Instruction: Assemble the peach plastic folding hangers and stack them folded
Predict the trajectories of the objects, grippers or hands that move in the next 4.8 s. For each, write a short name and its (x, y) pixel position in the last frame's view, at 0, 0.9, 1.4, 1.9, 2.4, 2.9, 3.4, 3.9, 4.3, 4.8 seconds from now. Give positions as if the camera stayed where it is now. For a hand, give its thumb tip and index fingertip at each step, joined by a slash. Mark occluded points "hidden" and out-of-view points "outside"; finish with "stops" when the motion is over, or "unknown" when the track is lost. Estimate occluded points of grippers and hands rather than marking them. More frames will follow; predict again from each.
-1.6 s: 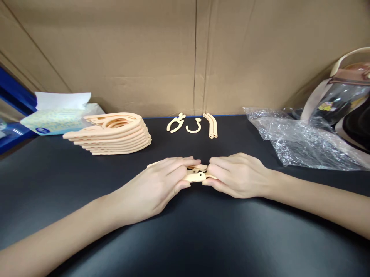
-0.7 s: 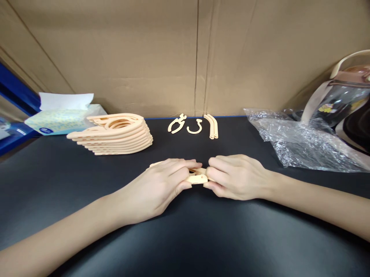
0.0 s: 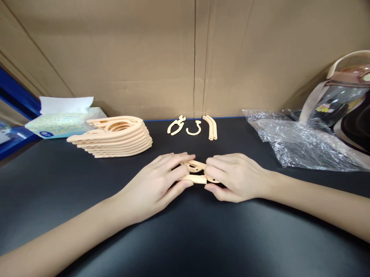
peach folding hanger: (193, 172) (185, 170) (184, 168) (182, 168) (186, 167) (184, 165) (185, 164) (186, 165) (186, 165) (183, 169)
left hand: (188, 182)/(194, 177) (197, 194)/(192, 161) (197, 194)/(190, 160) (197, 194)/(186, 150) (179, 164)/(184, 148) (173, 153)/(179, 146) (174, 153)/(179, 145) (176, 155)/(180, 150) (179, 157)/(184, 152) (164, 157)/(177, 153)
right hand: (206, 182)/(212, 181) (211, 180)/(211, 184) (206, 178)/(203, 173) (206, 179)/(201, 176) (201, 189)/(205, 179) (206, 187)/(205, 188) (206, 181)/(205, 180) (204, 175)/(209, 175) (204, 172)/(208, 171) (205, 169)/(205, 166)

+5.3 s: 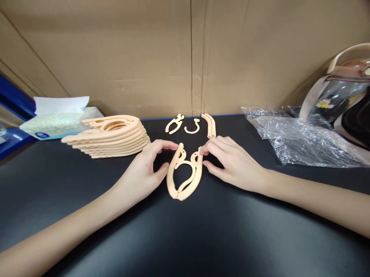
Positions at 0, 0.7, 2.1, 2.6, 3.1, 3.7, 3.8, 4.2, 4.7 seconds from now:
peach folding hanger: (185, 172) (196, 176) (190, 160) (189, 164) (189, 165) (110, 108) (105, 113) (98, 121) (100, 123)
left hand: (172, 161)/(178, 149) (190, 191)/(192, 150) (183, 173)/(183, 143) (186, 178)/(188, 146) (183, 175)/(190, 148) (110, 117)/(108, 84) (104, 121)/(108, 91) (100, 128)/(105, 105) (108, 129)/(111, 103)
right hand: (206, 160)/(203, 159) (201, 171)/(196, 170) (206, 150)/(208, 159) (203, 160)/(206, 165) (213, 143)/(207, 163) (214, 130)/(205, 156) (212, 132)/(205, 156) (207, 138)/(204, 158) (205, 143)/(205, 159)

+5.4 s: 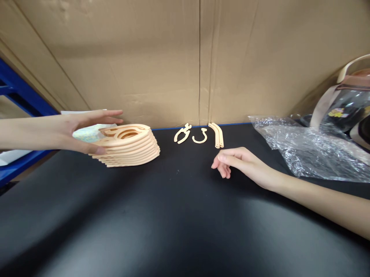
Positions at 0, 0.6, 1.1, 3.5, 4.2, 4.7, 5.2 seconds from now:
left hand: (107, 147)/(120, 115) (100, 147)/(113, 115) (107, 148)/(117, 115) (110, 164)/(117, 144) (114, 164)/(122, 145) (101, 164)/(106, 141) unknown

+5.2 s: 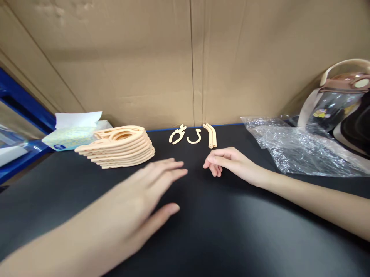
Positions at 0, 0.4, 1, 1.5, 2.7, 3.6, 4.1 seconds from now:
peach hanger clip piece: (181, 136) (181, 136) (181, 137) (184, 154) (187, 178) (194, 178) (196, 176)
peach hanger clip piece: (176, 132) (176, 132) (177, 134) (177, 151) (189, 173) (197, 173) (198, 170)
right hand: (206, 158)/(206, 170) (206, 160)/(207, 171) (206, 160)/(207, 171) (206, 160)/(206, 170) (205, 170)/(199, 169) (202, 172)/(198, 171) (204, 167)/(198, 167)

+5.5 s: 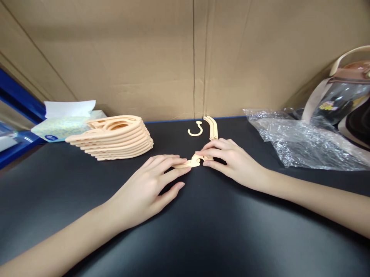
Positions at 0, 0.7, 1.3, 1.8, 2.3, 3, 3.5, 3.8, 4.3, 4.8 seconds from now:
peach hanger clip piece: (194, 162) (194, 162) (187, 179) stops
peach hanger hook: (197, 132) (197, 132) (197, 132) (197, 131) (196, 132) (205, 130) (208, 213) (200, 203) (200, 201) (202, 206)
pair of curved peach hanger arms: (213, 127) (213, 127) (213, 127) (220, 130) (227, 134) (237, 146) (232, 151) (219, 151) (208, 160) (211, 153)
left hand: (180, 183)/(194, 170) (180, 182)/(193, 167) (196, 159)/(196, 144) (207, 142)/(201, 141) (207, 145)/(198, 146) (206, 154)/(204, 132) (163, 224)/(212, 212) (175, 224)/(200, 216) (181, 215)/(208, 210) (179, 218)/(204, 212)
right hand: (204, 161)/(194, 157) (204, 162)/(195, 156) (207, 151)/(205, 137) (212, 152)/(218, 146) (229, 139)/(229, 139) (235, 144)/(236, 142) (230, 150)/(230, 145) (216, 150)/(217, 147) (208, 161)/(208, 158) (210, 155)/(211, 153)

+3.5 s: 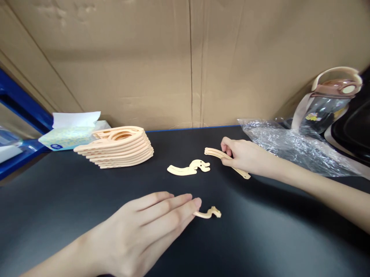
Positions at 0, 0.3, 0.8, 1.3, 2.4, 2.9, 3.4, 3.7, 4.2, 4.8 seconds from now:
peach hanger clip piece: (190, 170) (190, 170) (190, 170) (190, 170) (190, 170) (190, 170) (193, 180) (192, 181) (196, 193) (197, 201)
peach hanger clip piece: (191, 166) (191, 166) (191, 166) (191, 166) (191, 166) (191, 166) (193, 175) (193, 176) (196, 186) (196, 190)
peach hanger hook: (202, 215) (196, 208) (196, 206) (198, 210) (197, 211) (201, 203) (204, 152) (204, 156) (204, 154) (204, 152)
pair of curved peach hanger arms: (228, 159) (215, 159) (204, 167) (207, 161) stops
left hand: (164, 227)/(206, 213) (174, 228)/(198, 221) (179, 219)/(204, 214) (178, 221)/(201, 217) (179, 218)/(197, 213) (177, 212)/(194, 206) (176, 195)/(192, 187) (175, 191)/(193, 187) (176, 200)/(198, 197) (181, 212)/(199, 200)
right hand: (226, 158)/(225, 154) (212, 158)/(213, 156) (205, 169)/(205, 166) (207, 163)/(208, 161) (207, 213)/(211, 203) (209, 198)/(206, 195) (213, 158)/(215, 164) (212, 160)/(214, 165) (211, 159)/(213, 164) (210, 157)/(213, 162)

